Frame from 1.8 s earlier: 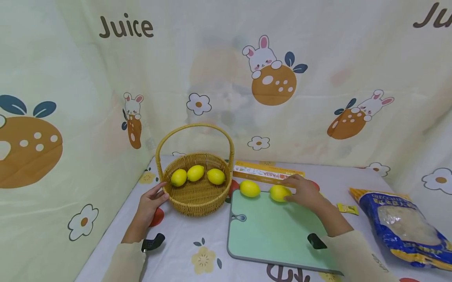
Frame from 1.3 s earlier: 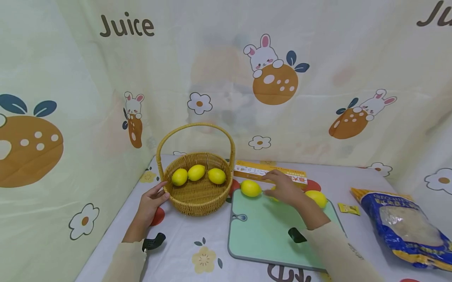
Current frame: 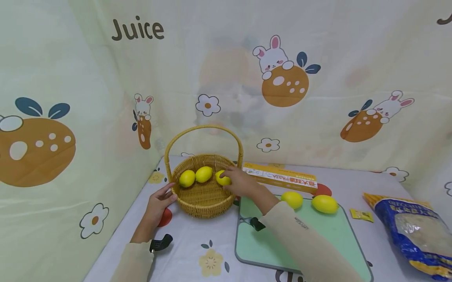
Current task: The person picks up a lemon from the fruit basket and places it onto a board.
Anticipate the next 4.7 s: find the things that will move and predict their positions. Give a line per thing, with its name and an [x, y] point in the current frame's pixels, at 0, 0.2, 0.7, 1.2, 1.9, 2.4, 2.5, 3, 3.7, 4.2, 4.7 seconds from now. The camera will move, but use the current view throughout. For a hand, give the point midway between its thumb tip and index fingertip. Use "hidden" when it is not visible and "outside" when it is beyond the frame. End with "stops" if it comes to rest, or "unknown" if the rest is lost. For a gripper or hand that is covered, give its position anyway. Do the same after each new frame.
yellow lemon: [222, 178] [223, 178] [220, 179] [216, 186] [215, 185] [216, 184] [217, 183] [223, 184] [236, 192] [246, 202] [255, 213]
right hand: [230, 182] [228, 181] [225, 178] [223, 181] [223, 182] [225, 181] [227, 180] [231, 182] [243, 192] [252, 202] [261, 213]

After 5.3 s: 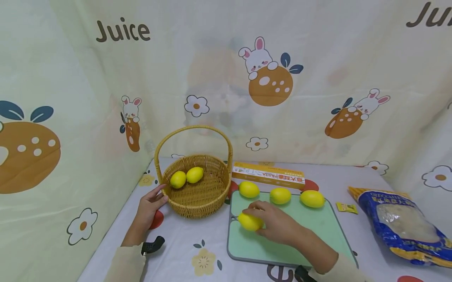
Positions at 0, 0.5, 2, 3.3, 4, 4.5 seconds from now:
yellow lemon: [251, 221] [253, 229] [251, 226] hidden [256, 209] [250, 229]
right hand: [256, 221] [258, 227] [253, 227] [239, 204] [260, 207] [252, 227]

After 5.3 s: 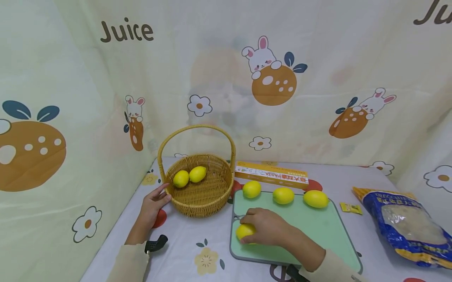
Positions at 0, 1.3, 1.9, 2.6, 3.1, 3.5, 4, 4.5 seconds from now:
right hand: [248, 230] [232, 202] [218, 186] [208, 177] [203, 178] [203, 179] [204, 181] [208, 180]

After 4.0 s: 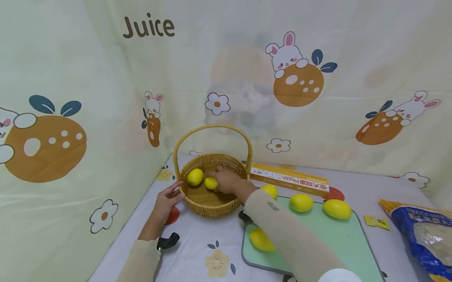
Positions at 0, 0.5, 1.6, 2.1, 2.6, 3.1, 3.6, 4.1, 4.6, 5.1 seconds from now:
yellow lemon: [210, 183] [215, 182] [219, 184] [223, 186] [231, 189] [246, 193] [260, 200] [275, 207] [287, 215] [294, 224]
right hand: [218, 181] [222, 181] [224, 183] [227, 186] [235, 189] [251, 194] [264, 201] [277, 207] [288, 216] [296, 224]

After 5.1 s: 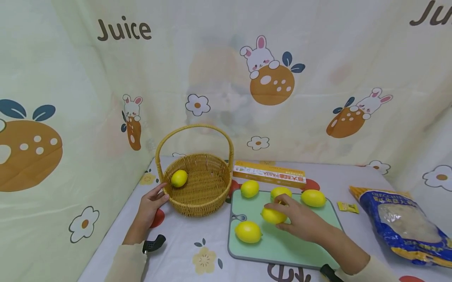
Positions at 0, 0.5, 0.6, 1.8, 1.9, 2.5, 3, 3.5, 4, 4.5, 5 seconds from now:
yellow lemon: [274, 214] [279, 224] [281, 225] [288, 235] stops
right hand: [276, 215] [282, 223] [283, 224] [288, 233] [288, 233] [286, 230] [273, 220] [254, 209] [236, 199] [217, 188] [205, 185]

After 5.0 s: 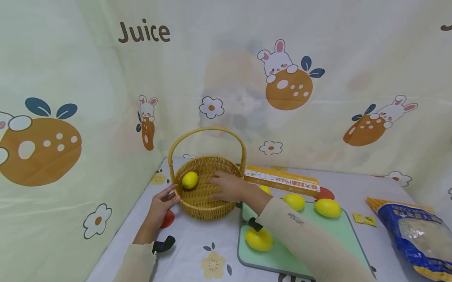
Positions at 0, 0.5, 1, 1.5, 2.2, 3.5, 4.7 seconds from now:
yellow lemon: [189, 180] [189, 180] [189, 180] [188, 180] [190, 189] [206, 187] [233, 179]
right hand: [216, 188] [210, 185] [203, 185] [197, 186] [199, 185] [212, 185] [240, 178]

